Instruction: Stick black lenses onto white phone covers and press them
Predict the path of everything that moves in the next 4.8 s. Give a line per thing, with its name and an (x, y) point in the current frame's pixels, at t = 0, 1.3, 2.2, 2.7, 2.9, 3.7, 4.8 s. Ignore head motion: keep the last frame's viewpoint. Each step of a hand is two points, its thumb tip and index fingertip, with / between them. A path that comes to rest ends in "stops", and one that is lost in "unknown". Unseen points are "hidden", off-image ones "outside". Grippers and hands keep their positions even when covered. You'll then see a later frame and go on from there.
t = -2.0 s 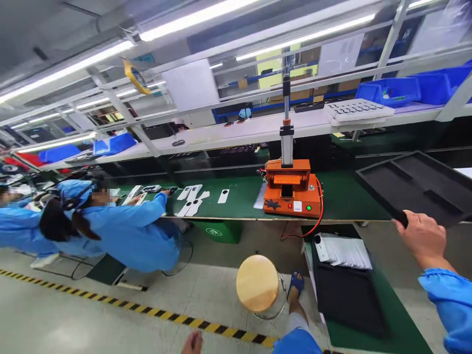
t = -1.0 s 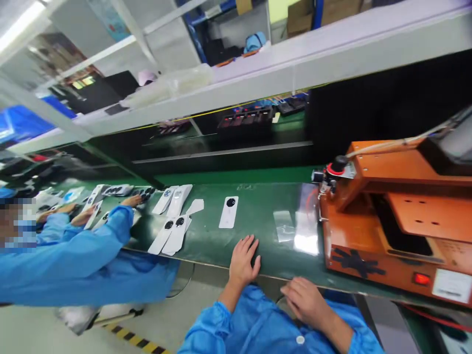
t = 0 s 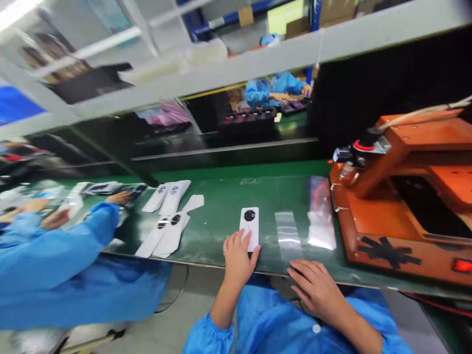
white phone cover: (249, 228) (250, 232) (250, 232) (250, 232) (250, 232) (278, 254) (279, 252)
clear plastic film strip: (288, 236) (283, 229) (286, 228) (297, 230) (287, 224) stops
round black lens: hidden (285, 236) hidden hidden hidden (270, 236) (270, 235)
left hand: (256, 246)/(251, 233) (290, 239)/(289, 232) (291, 236)/(292, 237) (302, 252)/(296, 225) (286, 251)/(277, 222) (281, 288)/(270, 256) (285, 282)/(272, 256)
right hand: (298, 284)/(290, 273) (292, 234)/(291, 232) (296, 238)/(297, 239) (317, 250)/(319, 251) (311, 245)/(314, 248) (279, 226)/(281, 231) (276, 230)/(276, 234)

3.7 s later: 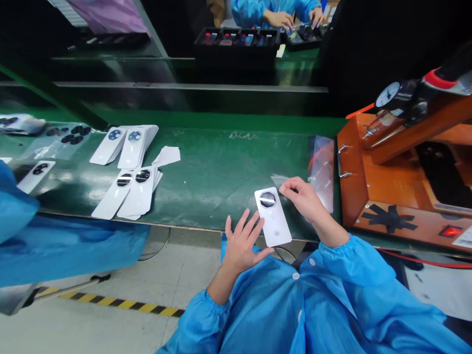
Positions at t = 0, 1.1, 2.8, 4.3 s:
white phone cover: (273, 216) (274, 215) (300, 229) (444, 194)
round black lens: (268, 200) (265, 197) (305, 210) hidden
left hand: (274, 248)/(265, 220) (280, 244)/(267, 219) (272, 238)/(272, 219) (303, 223)/(306, 214)
right hand: (281, 189)/(282, 194) (273, 192)/(273, 197) (316, 255)/(301, 229) (452, 205)/(459, 185)

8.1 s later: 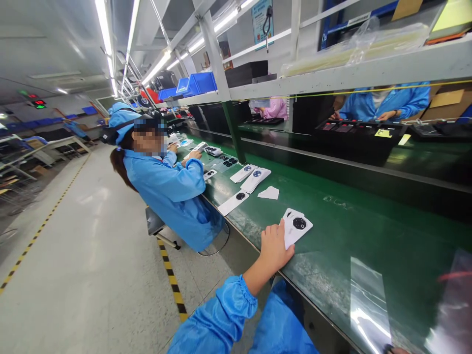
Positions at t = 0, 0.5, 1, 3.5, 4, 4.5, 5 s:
white phone cover: (233, 203) (239, 205) (238, 213) (331, 264) stops
clear plastic film strip: (369, 303) (369, 303) (369, 303) (374, 314) (375, 318) (369, 311) (379, 311)
left hand: (293, 246)/(282, 220) (235, 212)/(231, 206) (232, 216)/(226, 212) unknown

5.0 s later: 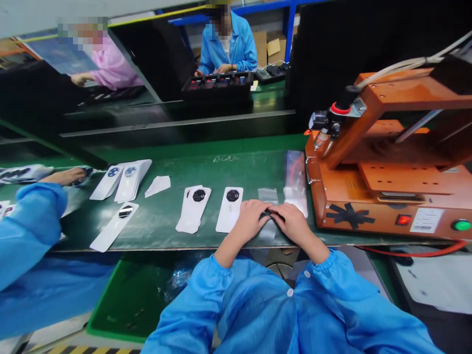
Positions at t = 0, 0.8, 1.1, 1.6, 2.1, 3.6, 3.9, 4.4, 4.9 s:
white phone cover: (229, 209) (229, 209) (229, 209) (229, 209) (229, 209) (229, 209) (229, 209) (237, 221) (245, 225)
clear plastic film strip: (268, 212) (271, 211) (277, 205) (266, 206) (264, 204) (272, 215) (266, 210) (263, 211) hidden
round black lens: (268, 211) (282, 211) (290, 209) (294, 210) (286, 220) (292, 229) (292, 234) (270, 216) (233, 211)
left hand: (270, 218)/(273, 207) (266, 208)/(267, 210) (246, 203)/(248, 196) (263, 210)/(251, 192) (260, 206)/(251, 189) (266, 193)/(270, 191) (265, 177)/(262, 160) (251, 250)/(245, 230) (251, 252)/(241, 231)
right hand: (273, 215)/(269, 210) (276, 210)/(273, 205) (282, 207)/(279, 200) (283, 208)/(284, 200) (277, 219)/(276, 217) (286, 220)/(285, 218) (282, 230)/(283, 228) (266, 201)/(267, 205) (240, 202)/(242, 207)

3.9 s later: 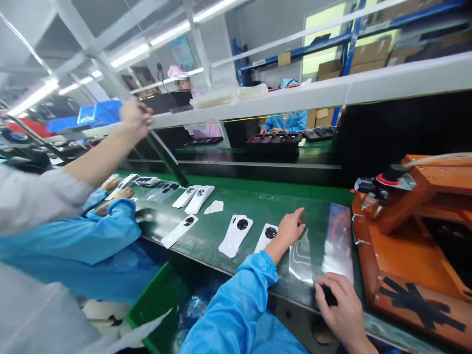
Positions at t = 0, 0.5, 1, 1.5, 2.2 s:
white phone cover: (266, 239) (271, 259) (275, 266) stops
round black lens: (329, 294) (306, 264) (269, 248) stops
left hand: (303, 223)/(302, 207) (280, 298)/(276, 272) (279, 301)/(273, 271) stops
right hand: (318, 285)/(319, 283) (304, 247)/(303, 252) (277, 241)/(278, 246) (272, 244)/(274, 249) (274, 244)/(274, 248)

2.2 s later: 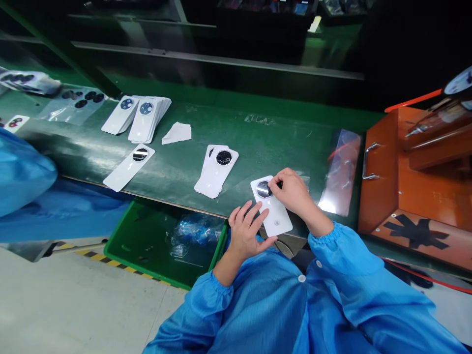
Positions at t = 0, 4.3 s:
white phone cover: (271, 206) outside
left hand: (275, 236)/(268, 211) (277, 210)/(282, 205)
right hand: (271, 182)/(271, 187) outside

